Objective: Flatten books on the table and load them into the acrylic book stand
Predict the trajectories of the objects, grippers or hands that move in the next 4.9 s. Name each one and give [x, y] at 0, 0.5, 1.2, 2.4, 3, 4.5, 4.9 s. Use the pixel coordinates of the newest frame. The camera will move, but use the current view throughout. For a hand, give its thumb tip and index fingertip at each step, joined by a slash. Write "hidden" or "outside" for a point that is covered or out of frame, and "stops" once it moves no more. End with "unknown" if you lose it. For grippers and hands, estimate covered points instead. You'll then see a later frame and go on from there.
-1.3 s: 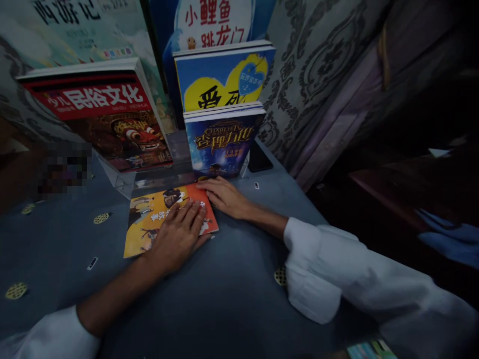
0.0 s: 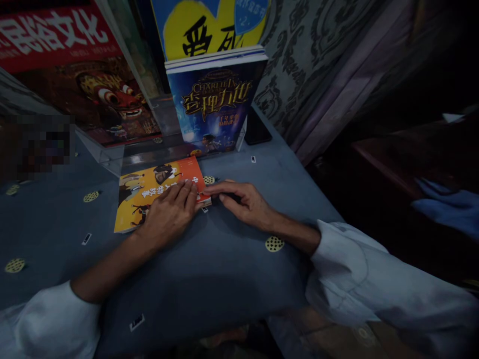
orange illustrated book: [161, 192] [160, 193] [167, 216] [186, 196] [186, 197] [186, 200] [188, 201]
left hand: [201, 203]/[197, 188] [203, 203]/[197, 187] [164, 184]/[156, 175] [215, 231]/[210, 205] [216, 231]/[215, 215] [181, 195]/[182, 175] [176, 191]/[174, 174]
right hand: [219, 196]/[199, 193] [217, 200]/[198, 198] [219, 201]/[201, 196] [211, 186]/[197, 176] [210, 194]/[197, 185] [197, 195]/[191, 173] [195, 191]/[192, 168]

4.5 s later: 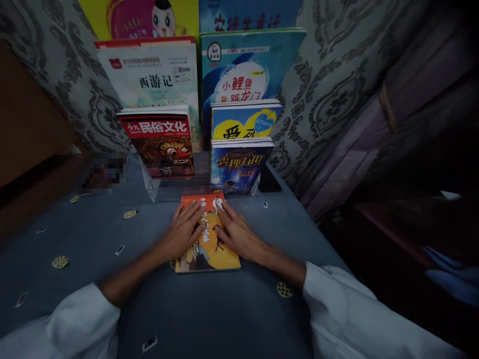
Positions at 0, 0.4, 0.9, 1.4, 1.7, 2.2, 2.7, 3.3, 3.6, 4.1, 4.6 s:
orange illustrated book: [206, 230] [207, 232] [208, 231] [208, 231] [207, 231] [207, 231] [202, 243] [195, 248] [182, 251] stops
left hand: [203, 225]/[205, 208] [199, 220]/[199, 206] [203, 222]/[200, 206] [203, 222]/[200, 206] [203, 222]/[200, 206] [202, 222]/[199, 206] [202, 225]/[199, 219] [205, 227]/[202, 218] [209, 236]/[206, 222] [221, 256]/[224, 234] [222, 257]/[227, 237]
right hand: [216, 227]/[213, 207] [214, 224]/[214, 203] [211, 223]/[213, 201] [212, 222]/[213, 201] [212, 223]/[213, 201] [212, 223]/[213, 202] [217, 227]/[212, 214] [226, 214]/[220, 209] [226, 217]/[218, 215] stops

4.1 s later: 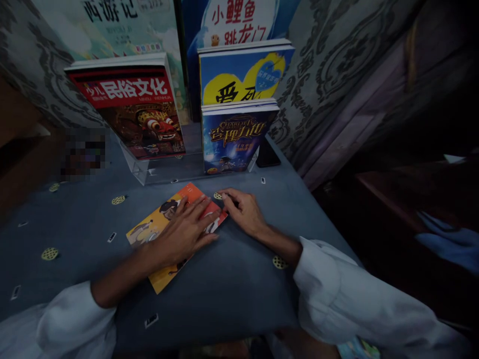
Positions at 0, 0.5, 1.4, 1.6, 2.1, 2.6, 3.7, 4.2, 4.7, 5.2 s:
orange illustrated book: [177, 233] [176, 233] [177, 234] [176, 235] [178, 239] [179, 234] [174, 233] [176, 236] [178, 236] [157, 217]
left hand: [217, 236]/[220, 214] [219, 237]/[223, 217] [211, 225]/[216, 209] [198, 212]/[201, 198] [184, 204]/[180, 203] [180, 202]/[180, 189] [166, 206]/[162, 187] [149, 200]/[157, 199] [155, 201]/[155, 203] [104, 208]/[121, 189]
right hand: [222, 196]/[214, 195] [223, 195]/[214, 195] [222, 199]/[213, 196] [215, 213]/[211, 217] [208, 208]/[200, 206] [203, 206]/[195, 193] [190, 276]/[188, 222] [197, 271]/[194, 223] [198, 247]/[206, 205] [196, 224]/[188, 201]

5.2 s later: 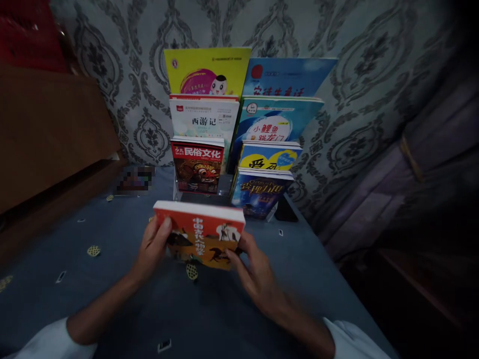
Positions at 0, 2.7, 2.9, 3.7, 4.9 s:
orange illustrated book: [200, 236] [198, 188] stops
left hand: [173, 219]/[177, 210] [181, 180]/[180, 179] [179, 178]/[180, 179] [176, 179]/[171, 179] unknown
right hand: [228, 251]/[223, 230] [221, 189]/[214, 178] [220, 189]/[215, 179] [216, 194]/[218, 178] [215, 241]/[205, 227]

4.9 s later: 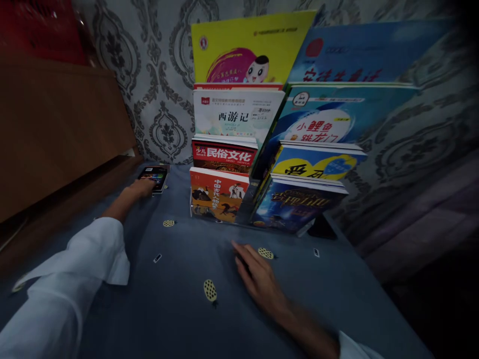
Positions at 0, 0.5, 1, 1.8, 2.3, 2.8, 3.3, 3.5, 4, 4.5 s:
black book with colorful pictures: hidden [151, 180] [142, 203] [142, 225] [153, 255] [195, 268] [242, 278] stops
right hand: [237, 259]/[225, 241] [238, 258]/[225, 246] [238, 257]/[226, 247] [238, 258]/[223, 251] [237, 258]/[223, 251] [247, 255]/[235, 246] [275, 262]/[260, 249] [270, 254]/[254, 239] [266, 244]/[251, 232] [266, 244]/[252, 232]

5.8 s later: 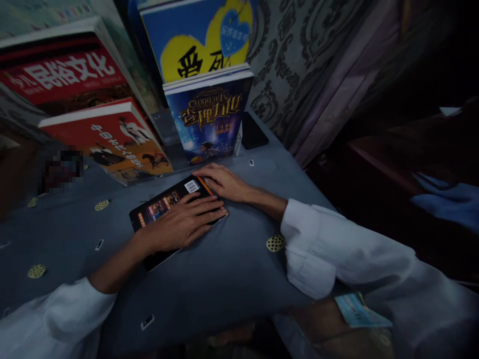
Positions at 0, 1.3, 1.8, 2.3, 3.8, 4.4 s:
black book with colorful pictures: [178, 218] [173, 222] [172, 223] [172, 222] [173, 210] [174, 211]
left hand: [211, 226]/[228, 214] [187, 189]/[194, 178] [191, 198]/[199, 187] [188, 222]/[203, 207] [187, 204]/[200, 193] [189, 214]/[201, 200]
right hand: [205, 178]/[190, 175] [202, 192]/[191, 187] [207, 187]/[191, 179] [210, 188]/[190, 186] [210, 216]/[194, 212] [216, 204]/[192, 192]

